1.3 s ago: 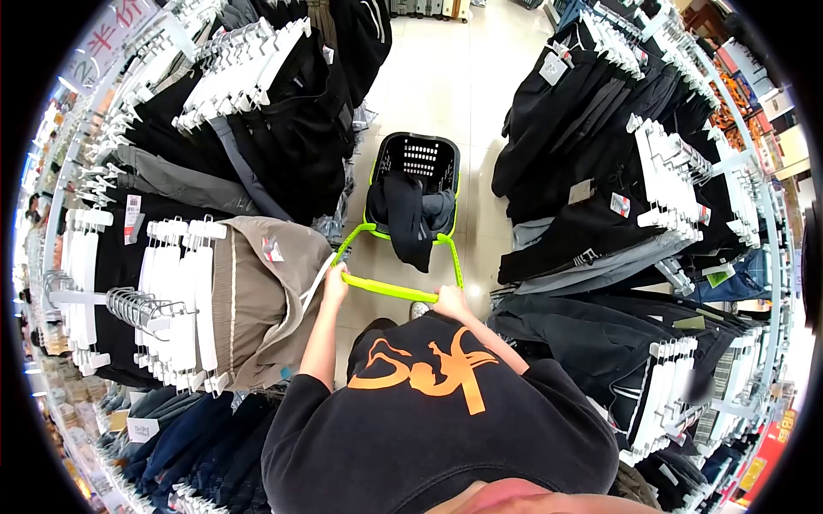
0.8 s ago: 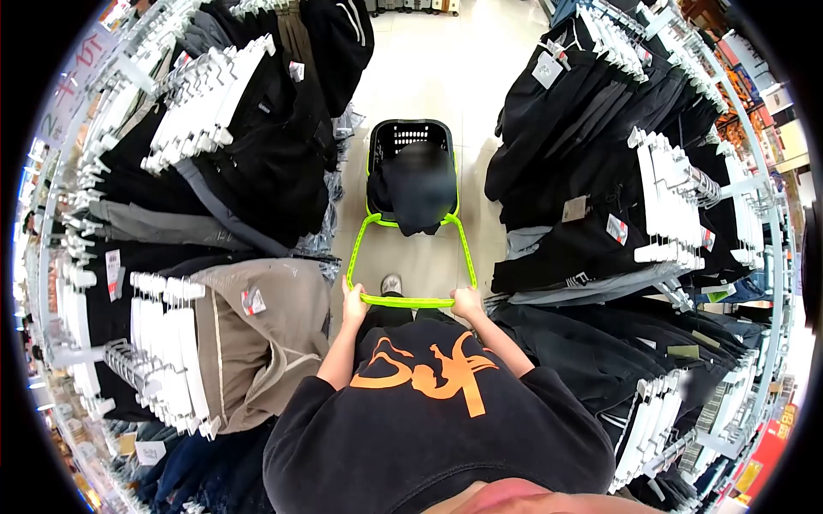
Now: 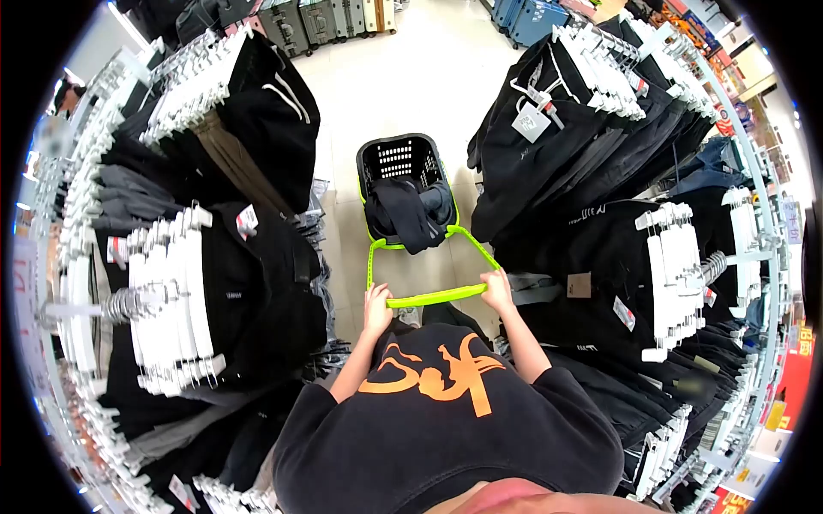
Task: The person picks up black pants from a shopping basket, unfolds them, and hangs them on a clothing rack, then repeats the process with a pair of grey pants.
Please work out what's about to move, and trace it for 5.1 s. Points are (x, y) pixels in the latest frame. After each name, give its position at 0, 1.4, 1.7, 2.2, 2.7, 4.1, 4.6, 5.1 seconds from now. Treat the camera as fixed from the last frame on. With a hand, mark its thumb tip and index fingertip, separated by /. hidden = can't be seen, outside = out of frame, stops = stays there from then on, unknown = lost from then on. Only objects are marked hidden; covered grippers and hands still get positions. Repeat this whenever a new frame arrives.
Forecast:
black shopping basket with green handles: (405, 190) (393, 116) (396, 132) (399, 149) stops
black pants with white drawstring: (405, 216) (405, 216) (405, 216) (397, 147) (394, 159) (461, 119) (465, 279) (500, 325)
left hand: (385, 305)/(389, 298) (367, 115)/(366, 114) (352, 106)/(349, 107) (351, 123)/(350, 120) (350, 126)/(348, 116) (406, 146)/(430, 157) (478, 222)/(486, 229) (483, 284)/(518, 284)
right hand: (487, 289)/(484, 284) (439, 107)/(463, 94) (396, 158)/(404, 155) (400, 166)/(409, 164) (404, 166)/(415, 165) (490, 140)/(475, 128) (470, 276)/(471, 270) (479, 293)/(479, 295)

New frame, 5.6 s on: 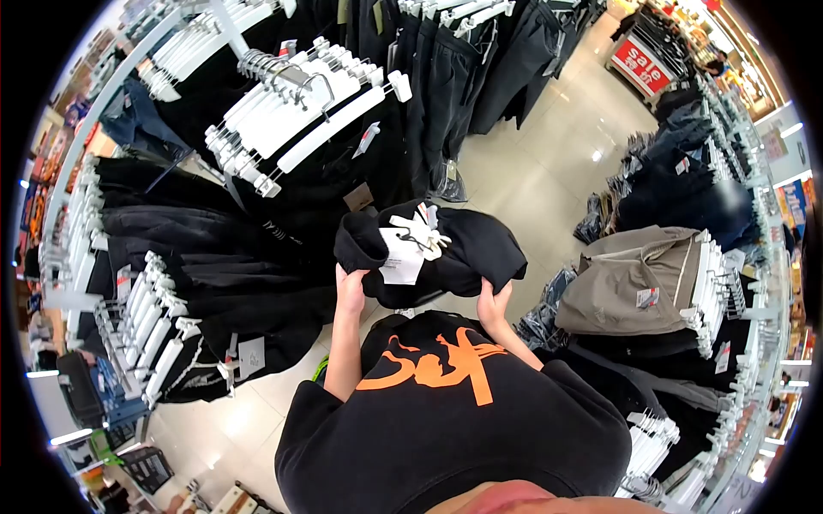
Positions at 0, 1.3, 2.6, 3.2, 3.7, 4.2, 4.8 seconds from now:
black pants with white drawstring: (431, 254) (531, 134) (573, 135) (561, 174) (594, 123) (622, 86) (623, 51)
left hand: (366, 265)/(364, 242) (475, 91)/(479, 98) (532, 97)/(533, 102) (575, 140)/(554, 145) (590, 105)/(586, 105) (588, 56)/(593, 54) (606, 28)/(607, 28)
right hand: (487, 275)/(487, 266) (596, 133)/(586, 125) (624, 146)/(619, 139) (595, 165)/(579, 172) (613, 112)/(612, 111) (657, 100)/(659, 100) (643, 62)/(645, 64)

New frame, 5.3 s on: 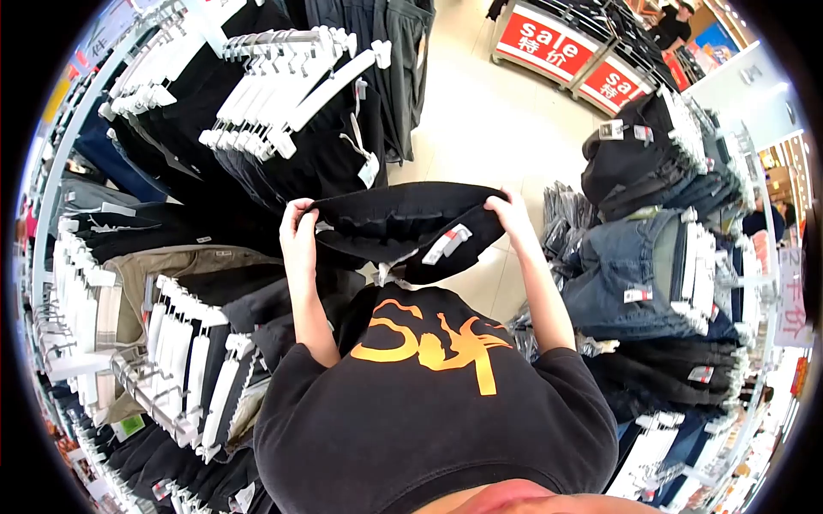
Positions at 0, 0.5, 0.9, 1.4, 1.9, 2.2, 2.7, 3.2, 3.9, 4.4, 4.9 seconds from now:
black pants with white drawstring: (404, 229) (370, 164) (364, 132) (382, 128) (385, 130) (383, 131) (379, 125) (352, 114) (342, 115) (341, 117) (350, 133)
left hand: (315, 210)/(316, 206) (292, 188)/(293, 184) (289, 187)/(289, 181) (328, 180)/(321, 185) (321, 191)/(317, 191) (321, 198)/(318, 192) (313, 200)/(310, 192) (286, 164)/(272, 166) (289, 169)/(282, 169) (292, 172)/(284, 173) unknown
right hand: (489, 199)/(490, 199) (443, 118)/(442, 115) (410, 71)/(405, 69) (407, 72)/(393, 62) (402, 72)/(393, 62) (399, 72)/(391, 65) (400, 62)/(388, 55) (384, 50)/(372, 47) (378, 51)/(367, 48) (375, 50)/(365, 49) (372, 49)/(360, 47)

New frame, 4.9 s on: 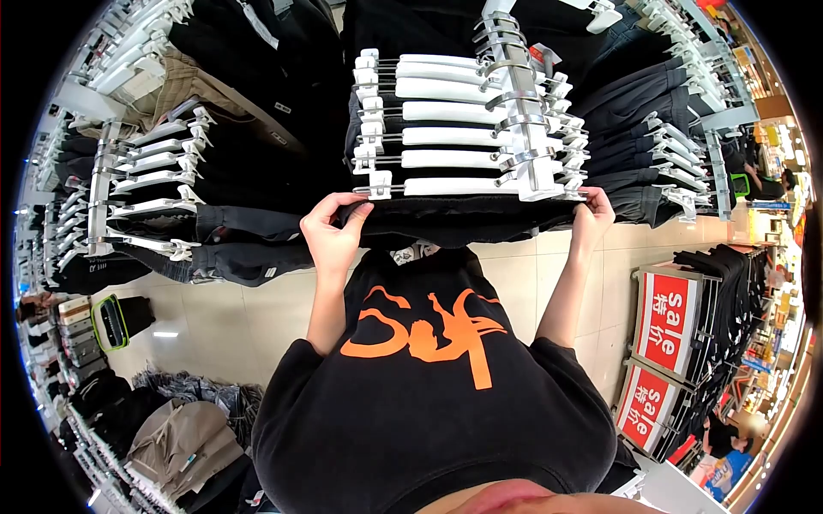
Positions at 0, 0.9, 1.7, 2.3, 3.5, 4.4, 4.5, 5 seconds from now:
black pants with white drawstring: (463, 224) (438, 243) (418, 241) (417, 238) (418, 233) (436, 236) (435, 232) (481, 235)
white clip hanger: (472, 188) (472, 188) (476, 189) (454, 195) (454, 197) (457, 208) (455, 200) (515, 212)
right hand: (580, 207)/(578, 192) (518, 233)/(522, 220) (380, 226)/(405, 187) (356, 227)/(384, 196) (463, 245)/(472, 232) (558, 240)/(559, 219) (570, 232)/(569, 213) (588, 221)/(585, 215)

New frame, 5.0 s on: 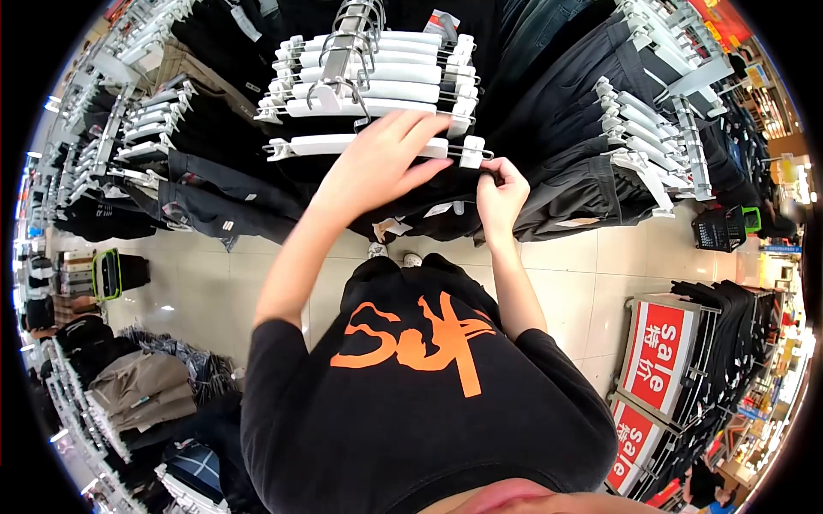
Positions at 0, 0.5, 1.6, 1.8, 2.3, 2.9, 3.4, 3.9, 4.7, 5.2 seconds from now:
black pants with white drawstring: (405, 206) (405, 196) (402, 208) (392, 183) (392, 183) hidden hidden hidden hidden hidden
left hand: (443, 158)/(434, 136) (482, 175)/(455, 142) (455, 186)/(457, 162) (357, 262)/(353, 253) (294, 363)/(297, 359) (278, 368)/(282, 365) (222, 354)/(227, 354) (182, 351)/(184, 348) (136, 324)/(139, 322) (116, 326)/(118, 325)
right hand: (488, 173)/(482, 165) (489, 180)/(483, 174) (495, 186)/(507, 170) (458, 233)/(465, 226) (369, 239)/(373, 244) (240, 292)/(241, 290) (216, 256)/(220, 253) (179, 271)/(181, 272) (129, 271)/(132, 272) (108, 271)/(110, 271)

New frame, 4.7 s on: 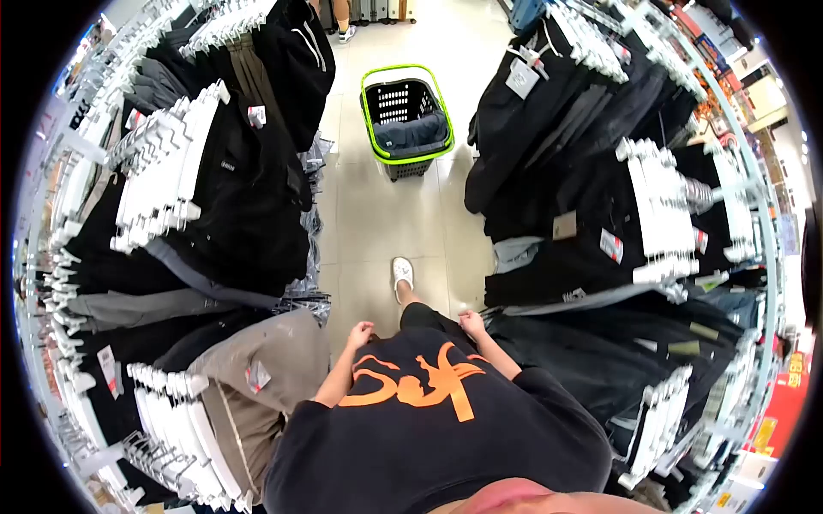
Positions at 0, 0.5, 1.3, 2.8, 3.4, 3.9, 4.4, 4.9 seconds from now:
grey pants: (411, 134) (411, 134) (411, 134) (450, 86) (460, 81) (414, 76) (430, 155) (475, 328)
left hand: (369, 326)/(371, 325) (341, 225)/(342, 227) (370, 114)/(370, 116) (427, 30)/(448, 35) (419, 43)/(435, 58) (404, 59)/(418, 73) (447, 139)/(460, 146) (549, 297)/(572, 300)
right hand: (462, 316)/(458, 313) (447, 201)/(445, 201) (429, 123)/(427, 124) (448, 88)/(455, 88) (460, 66)/(469, 65) (411, 54)/(422, 66) (440, 148)/(471, 185) (398, 364)/(397, 372)

